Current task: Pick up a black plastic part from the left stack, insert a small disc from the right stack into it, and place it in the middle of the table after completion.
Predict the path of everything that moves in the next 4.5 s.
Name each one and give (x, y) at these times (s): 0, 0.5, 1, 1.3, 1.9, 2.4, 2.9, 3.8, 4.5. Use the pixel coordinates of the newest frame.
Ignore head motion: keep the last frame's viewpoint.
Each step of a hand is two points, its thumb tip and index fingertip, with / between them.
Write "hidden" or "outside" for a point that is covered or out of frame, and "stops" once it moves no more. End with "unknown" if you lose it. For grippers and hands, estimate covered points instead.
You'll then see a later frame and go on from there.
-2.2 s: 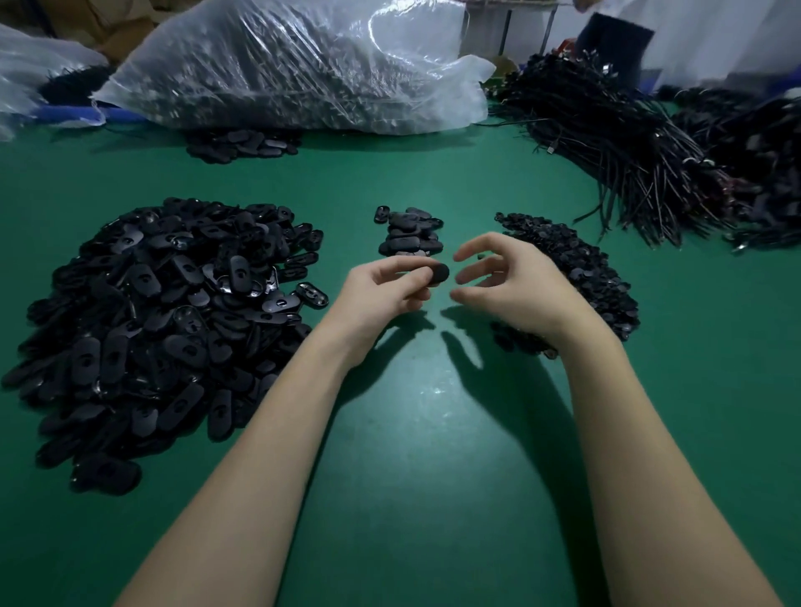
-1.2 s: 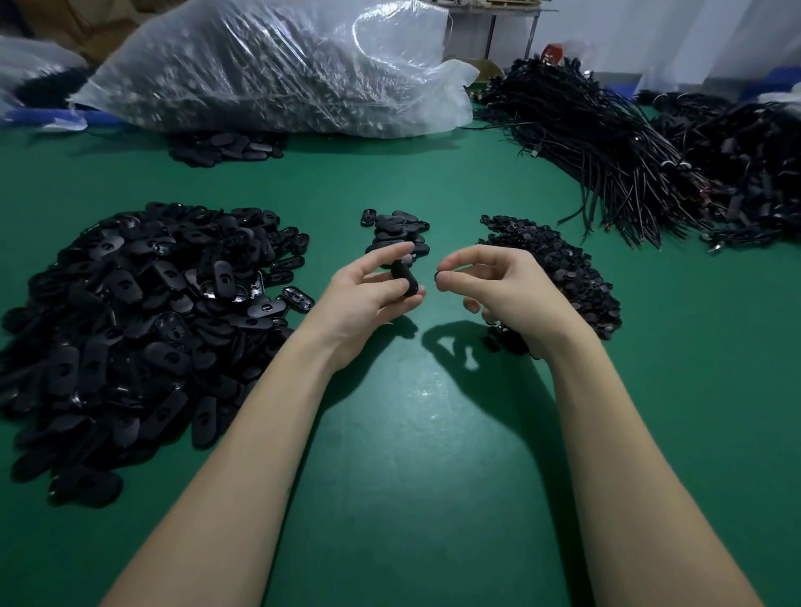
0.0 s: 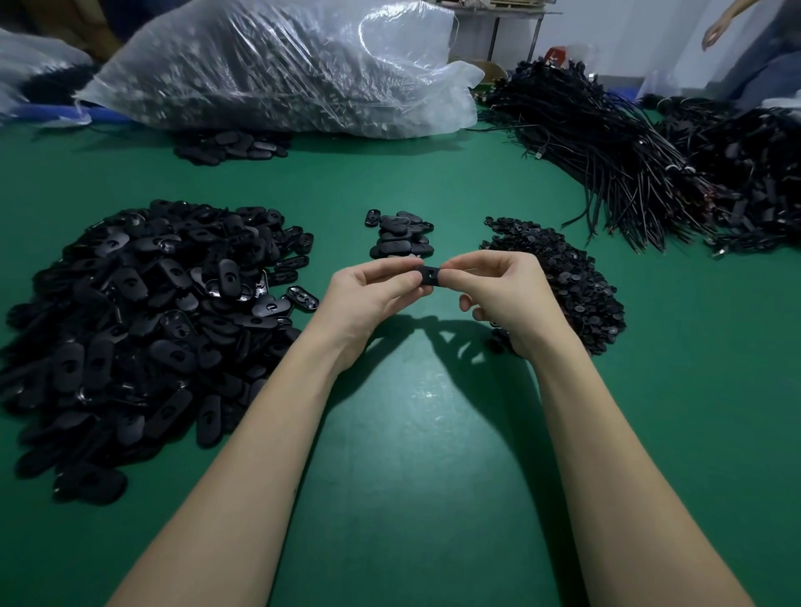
black oval plastic part: (427, 275) (427, 280) (427, 288) (428, 288) (425, 291) (426, 295) (424, 286) (405, 231) hidden
left hand: (417, 279)/(421, 263) (422, 287)/(425, 271) (423, 297)/(428, 283) (422, 292)/(425, 283) (419, 300)/(421, 289) (420, 302)/(425, 294) (412, 283)/(413, 277) (393, 268)/(399, 271) (398, 272)/(407, 273)
right hand: (439, 274)/(443, 274) (435, 276)/(439, 278) (434, 293)/(439, 289) (429, 290)/(436, 286) (431, 300)/(433, 293) (437, 305)/(435, 304) (430, 298)/(423, 279) (410, 232)/(406, 222) (382, 238)/(374, 240)

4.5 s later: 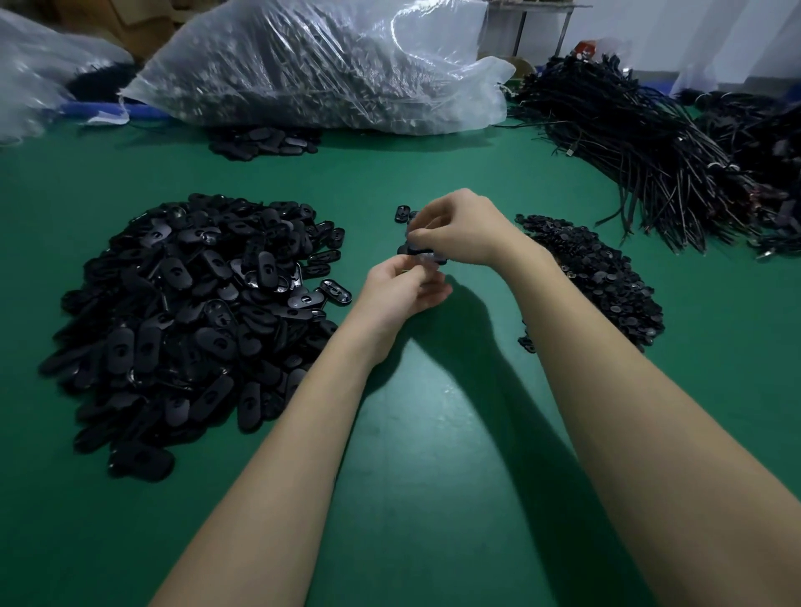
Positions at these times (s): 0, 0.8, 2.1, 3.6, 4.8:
black oval plastic part: (335, 292) (335, 282) (437, 262) (443, 261) (443, 270)
small black disc: hidden hidden (513, 275) (459, 249) hidden
left hand: (431, 268)/(440, 268) (414, 283)/(406, 283) (423, 267)/(421, 260) (429, 268)/(422, 266) (434, 276)/(436, 268)
right hand: (416, 233)/(407, 235) (347, 278)/(344, 266) (522, 280)/(514, 278) (472, 258)/(458, 250) (454, 272)/(480, 265)

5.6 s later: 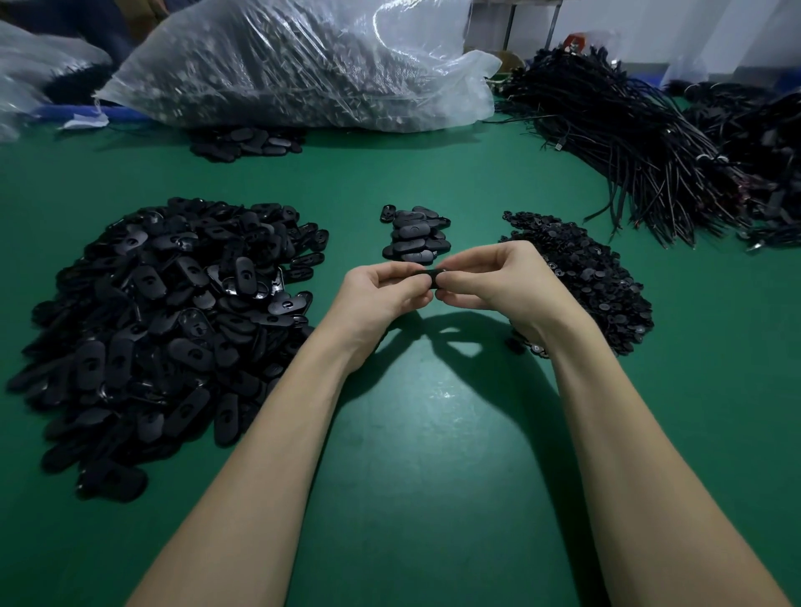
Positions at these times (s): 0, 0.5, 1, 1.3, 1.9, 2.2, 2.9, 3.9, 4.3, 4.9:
black oval plastic part: (431, 278) (430, 284) (434, 275) (434, 244) (412, 232) hidden hidden hidden hidden hidden
black oval plastic part: (308, 259) (308, 259) (308, 259) (308, 259) (308, 259) (308, 259) (325, 256) (427, 260) (431, 260) (434, 260)
small black disc: hidden hidden hidden hidden hidden hidden hidden (481, 292) (480, 272) (446, 243)
left hand: (427, 283)/(427, 277) (429, 291)/(431, 285) (423, 276)/(421, 270) (418, 260)/(414, 263) (418, 268)/(421, 271) (421, 268)/(425, 270) (399, 276)/(412, 255) (414, 263)/(415, 261) (419, 264)/(420, 264) (434, 283)/(428, 274)
right hand: (439, 284)/(439, 274) (442, 289)/(443, 284) (435, 285)/(431, 268) (439, 248)/(434, 233) (426, 210)/(424, 206) (360, 239)/(350, 240) (345, 247)/(336, 242) (480, 287)/(484, 284) (489, 264)/(484, 266) (455, 249)/(449, 244)

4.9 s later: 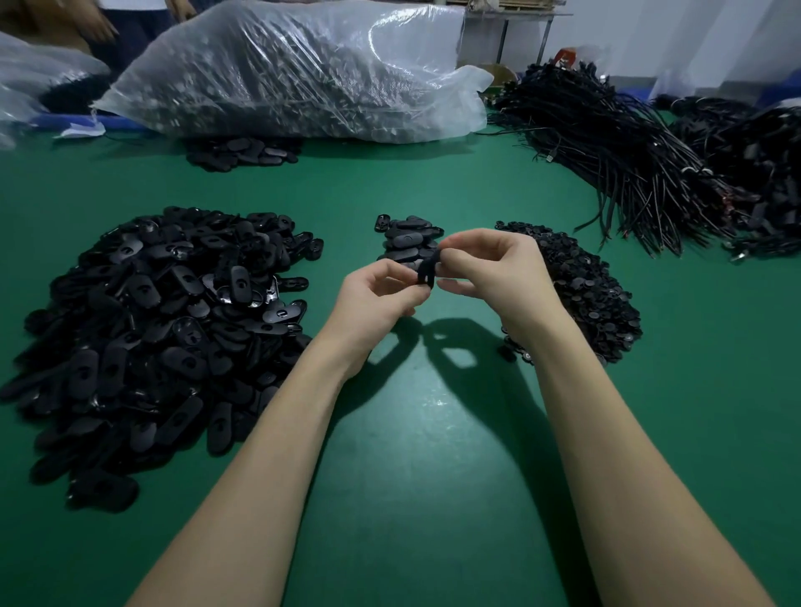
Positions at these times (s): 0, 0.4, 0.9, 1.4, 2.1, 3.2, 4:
black oval plastic part: (427, 269) (418, 261) (427, 261) (430, 266) (429, 269) (421, 284) (418, 239)
left hand: (427, 292)/(421, 283) (400, 260)/(411, 251) (413, 264)/(421, 254) (417, 272)/(423, 262) (421, 274)/(421, 264) (418, 293)/(422, 283) (404, 272)/(402, 271)
right hand: (447, 259)/(441, 254) (434, 259)/(440, 250) (436, 260)/(463, 255) (438, 267)/(444, 260) (437, 263)/(438, 260) (433, 291)/(433, 283) (422, 242)/(425, 234)

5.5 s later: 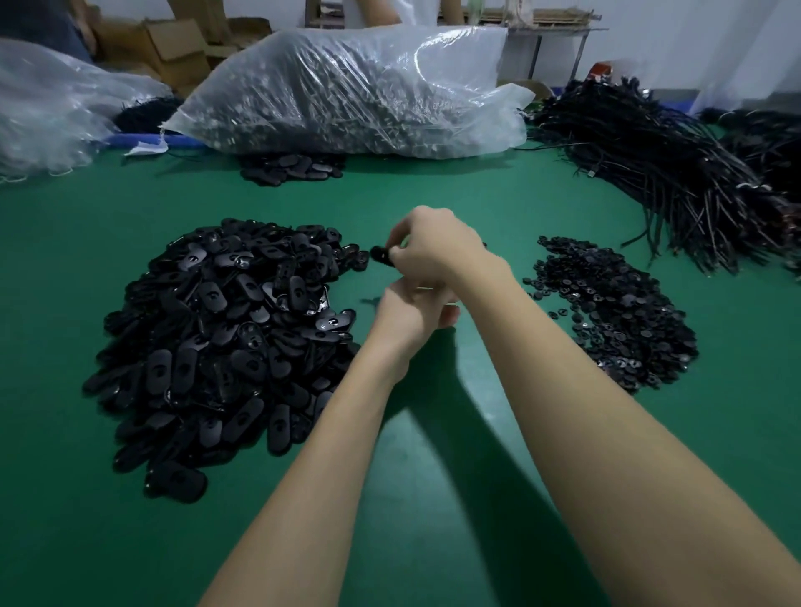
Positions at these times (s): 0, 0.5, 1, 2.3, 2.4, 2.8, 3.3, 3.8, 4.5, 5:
black oval plastic part: (384, 255) (474, 299) (473, 297) (473, 296) (470, 293) (474, 293) (475, 295) (473, 291) (466, 301) (462, 298)
small black disc: hidden hidden (549, 301) (482, 293) (479, 295) hidden hidden hidden hidden hidden
right hand: (400, 249)/(385, 247) (482, 284)/(476, 284) (561, 298)/(548, 293) (487, 298)/(483, 293) (485, 300)/(480, 294) (477, 292)/(481, 293) (473, 292)/(484, 292) (475, 295)/(477, 292) (470, 306)/(476, 303) (468, 307)/(468, 289)

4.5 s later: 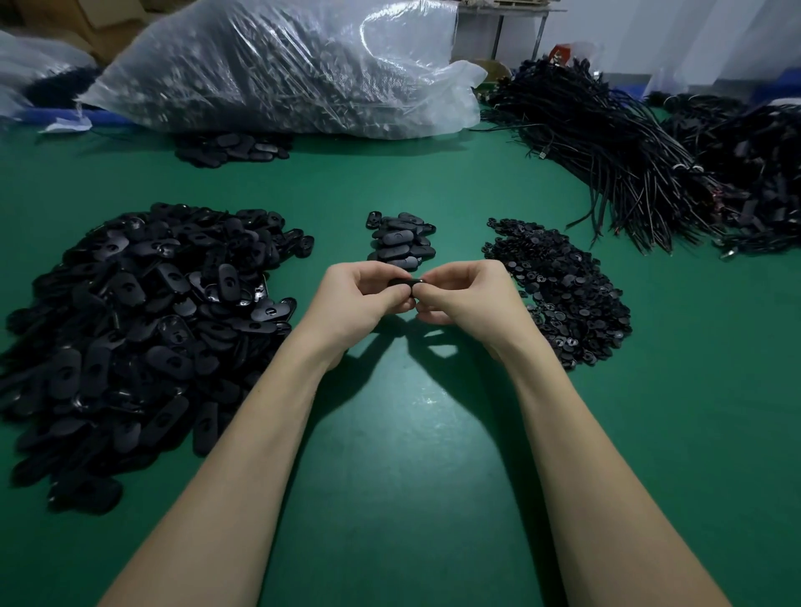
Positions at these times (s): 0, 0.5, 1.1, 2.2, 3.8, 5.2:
black oval plastic part: (405, 285) (402, 283) (400, 222) hidden hidden hidden
black oval plastic part: hidden hidden hidden hidden (369, 226) (393, 276)
left hand: (404, 292)/(412, 282) (398, 287)/(397, 276) (391, 272)/(392, 275) unknown
right hand: (413, 291)/(419, 288) (412, 291)/(411, 273) (411, 223)/(404, 209) (300, 290)/(284, 284) (372, 240)/(380, 239) (509, 274)/(503, 271)

